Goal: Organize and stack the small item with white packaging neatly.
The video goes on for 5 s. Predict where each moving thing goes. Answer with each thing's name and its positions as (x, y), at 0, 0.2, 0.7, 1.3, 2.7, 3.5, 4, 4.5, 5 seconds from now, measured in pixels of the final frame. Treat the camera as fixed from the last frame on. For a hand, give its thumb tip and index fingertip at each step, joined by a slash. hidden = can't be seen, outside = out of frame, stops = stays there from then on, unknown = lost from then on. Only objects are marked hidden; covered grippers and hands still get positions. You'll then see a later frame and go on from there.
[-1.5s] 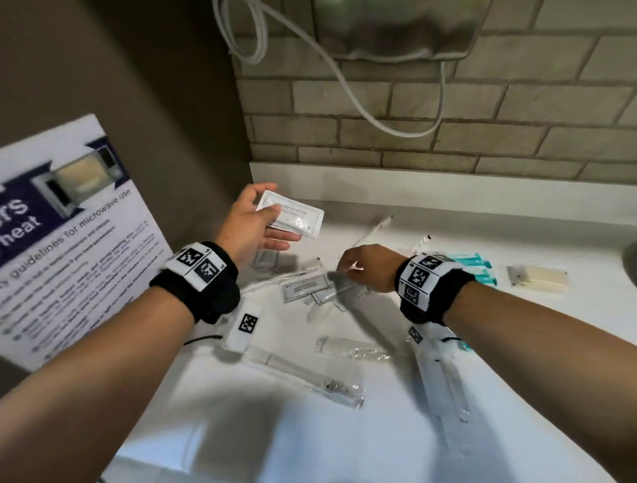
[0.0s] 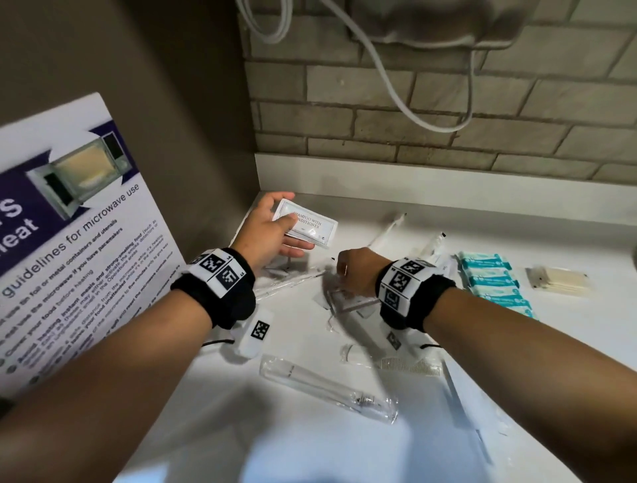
stack of white shampoo sachets: (306, 223) (297, 221) (284, 215) (272, 229) (286, 229) (570, 294) (627, 347) (622, 368) (624, 365)
white shampoo sachet: (348, 301) (347, 300) (329, 270) hidden hidden hidden hidden hidden hidden
left hand: (293, 216)/(296, 198) (283, 214)/(286, 196) (270, 212)/(274, 193) (273, 224)/(265, 214) (284, 223)/(279, 205) (568, 302)/(566, 266) (626, 368)/(608, 328) (614, 384)/(595, 346) (616, 375)/(589, 355)
right hand: (339, 277)/(343, 275) (360, 290)/(344, 282) (344, 276)/(338, 261) (288, 231)/(285, 212) (337, 237)/(335, 243) (580, 324)/(570, 290) outside/(634, 346) (631, 390)/(621, 363) (630, 385)/(620, 361)

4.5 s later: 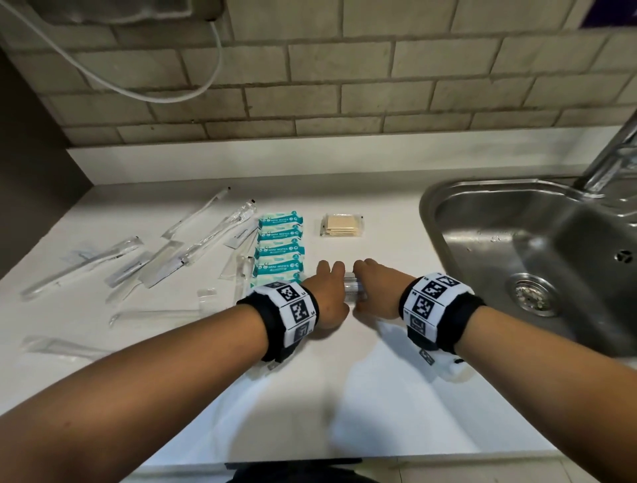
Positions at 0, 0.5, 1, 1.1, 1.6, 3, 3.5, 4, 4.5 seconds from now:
stack of white shampoo sachets: (351, 288) (353, 285) (354, 281) (354, 279) (350, 277) (342, 275) stops
stack of small white toothpaste sachets: (242, 233) (242, 233) (242, 233) (242, 233) (242, 233) hidden (231, 230) (242, 229) (199, 212)
left hand: (342, 302)/(339, 274) (340, 294)/(336, 283) (336, 278)/(332, 276) (336, 275)/(331, 270) (331, 271)/(330, 271) (336, 283)/(336, 247) (219, 231)/(221, 221) (242, 242)/(231, 232) (197, 221)/(194, 224)
right hand: (357, 305)/(357, 284) (355, 301)/(359, 283) (372, 286)/(368, 277) (372, 283)/(367, 276) (374, 282)/(363, 273) (364, 298)/(354, 270) (211, 333)/(195, 311) (206, 331)/(197, 315) (186, 263)/(184, 248)

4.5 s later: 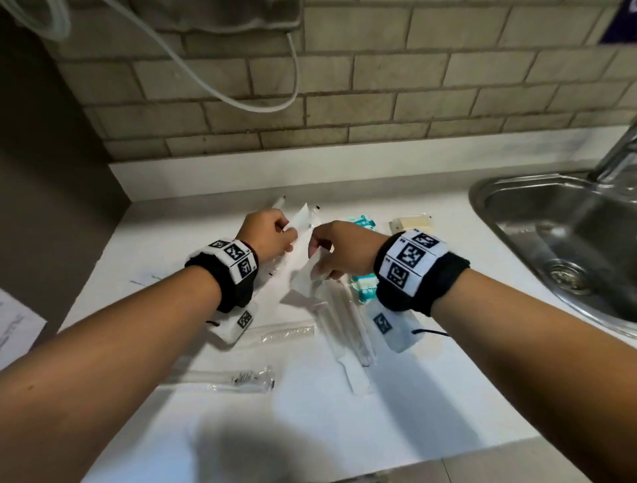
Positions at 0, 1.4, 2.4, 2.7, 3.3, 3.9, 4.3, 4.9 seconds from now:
stack of small white toothpaste sachets: (298, 221) (226, 244) (185, 226) (193, 228) (180, 228) (159, 221) (147, 224) (153, 250)
small white toothpaste sachet: (215, 287) (215, 287) (215, 287) (215, 287) (215, 287) (209, 294) (210, 296) (157, 250)
left hand: (294, 230)/(290, 233) (197, 249)/(213, 239) (196, 243)/(201, 217) (185, 246)/(195, 218) (169, 242)/(183, 214) (151, 240)/(163, 210) (136, 241)/(149, 212) (143, 244)/(163, 236)
right hand: (315, 272)/(309, 257) (241, 264)/(232, 224) (199, 219)/(197, 221) (227, 239)/(222, 221) (244, 278)/(250, 284) (213, 286)/(209, 283) (204, 286)/(212, 277) (164, 249)/(163, 232)

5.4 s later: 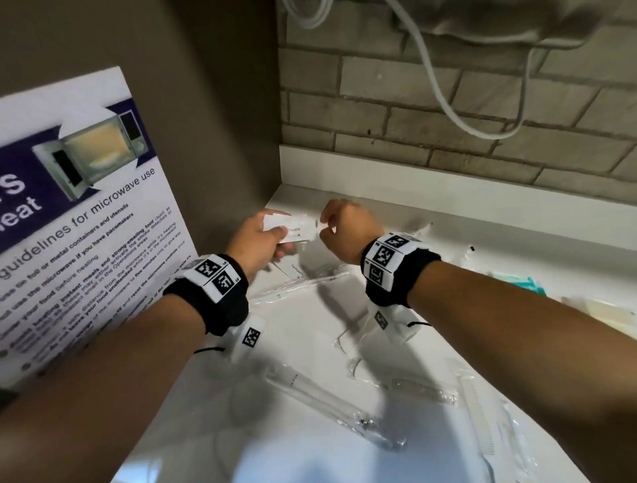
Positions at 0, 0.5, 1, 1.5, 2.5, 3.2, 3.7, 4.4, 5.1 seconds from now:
stack of small white toothpaste sachets: (291, 228) (274, 217) (343, 225) (615, 371) outside outside outside outside (619, 354)
left hand: (284, 229)/(291, 220) (265, 218)/(273, 205) (337, 225)/(356, 206) (629, 409)/outside outside outside outside outside (627, 353)/(603, 350)
right hand: (322, 231)/(319, 223) (294, 281)/(298, 275) (352, 257)/(361, 236) (627, 404)/(631, 365) outside outside outside outside outside

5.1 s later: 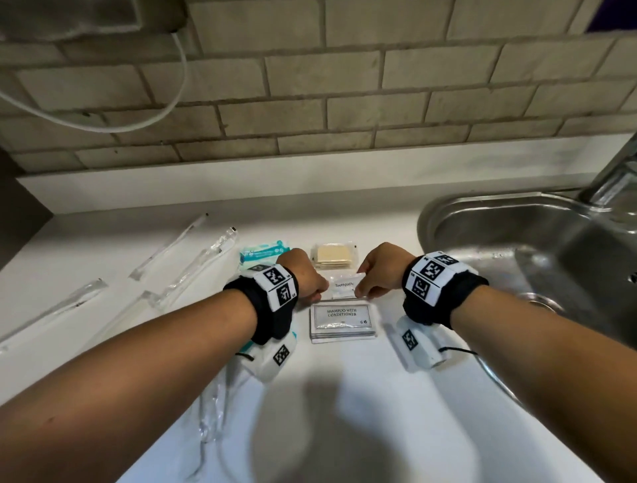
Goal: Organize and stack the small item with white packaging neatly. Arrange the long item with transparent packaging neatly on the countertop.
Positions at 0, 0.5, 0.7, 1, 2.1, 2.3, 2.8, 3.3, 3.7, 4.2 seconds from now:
toothbrush in clear wrapper: (14, 455) (14, 455) (14, 455) (14, 455) (14, 455) (14, 455) (14, 455) outside (40, 381) (99, 326)
toothbrush in clear wrapper: (52, 314) (52, 314) (52, 314) (52, 314) (52, 314) (52, 314) (52, 314) (52, 314) (55, 303) (158, 228)
toothbrush in clear wrapper: (169, 246) (169, 246) (169, 246) (169, 246) (169, 246) (169, 246) (169, 246) (169, 246) (169, 246) (171, 233)
toothbrush in clear wrapper: (199, 267) (199, 267) (199, 267) (199, 267) (187, 269) (139, 272) (42, 303) (30, 279) (55, 286) (155, 217)
toothbrush in clear wrapper: (212, 408) (212, 408) (212, 408) (212, 408) (166, 355) (133, 322) outside outside (23, 300) (134, 222)
left hand: (331, 286)/(320, 288) (324, 283)/(312, 282) (321, 285)/(310, 285) (318, 268)/(308, 278) (173, 269)/(174, 279) (122, 282)/(143, 275) (47, 311)/(54, 320) (14, 294)/(23, 302) (42, 321)/(33, 316) (149, 237)/(150, 228)
right hand: (359, 297)/(360, 282) (358, 292)/(364, 287) (352, 291)/(361, 282) (360, 289)/(371, 283) (198, 342)/(215, 310) (162, 323)/(192, 282) (40, 322)/(57, 285) outside/(18, 430) (50, 351)/(48, 352) (150, 272)/(144, 281)

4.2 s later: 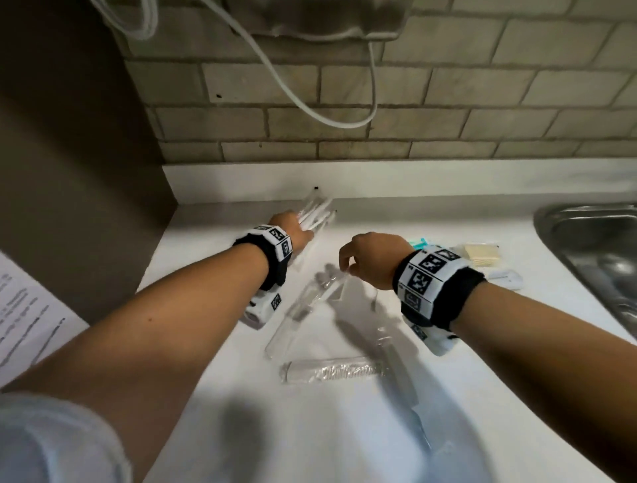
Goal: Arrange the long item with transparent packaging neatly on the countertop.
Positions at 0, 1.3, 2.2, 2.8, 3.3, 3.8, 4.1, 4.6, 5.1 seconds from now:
toothbrush in clear wrapper: (304, 311) (248, 304) (259, 304) (265, 281) stops
toothbrush in clear wrapper: (315, 221) (212, 307) (204, 300) (210, 315) (203, 299) (209, 291) (210, 290) stops
toothbrush in clear wrapper: (320, 227) (229, 311) (231, 315) (245, 297) (243, 283) stops
toothbrush in clear wrapper: (307, 211) (183, 307) (154, 299) (157, 298) (140, 296) (151, 305) (145, 316) (141, 313) (140, 309)
toothbrush in clear wrapper: (313, 214) (206, 303) (197, 294) (198, 305) (186, 318) (188, 311) (190, 314) (189, 314) (184, 313)
left hand: (312, 229)/(302, 221) (224, 312)/(208, 313) (220, 294)/(199, 297) (204, 290)/(193, 306) (191, 288)/(176, 307) (167, 306)/(167, 302) (154, 316)/(161, 314) (174, 322)/(156, 321) (166, 323)/(147, 321)
right hand: (350, 261)/(339, 269) (250, 307)/(244, 291) (259, 306)/(268, 281) (238, 334)/(243, 301) (194, 334)/(201, 298) (182, 346)/(197, 314) (192, 350)/(197, 328) (190, 355)/(194, 320) (187, 355)/(192, 330)

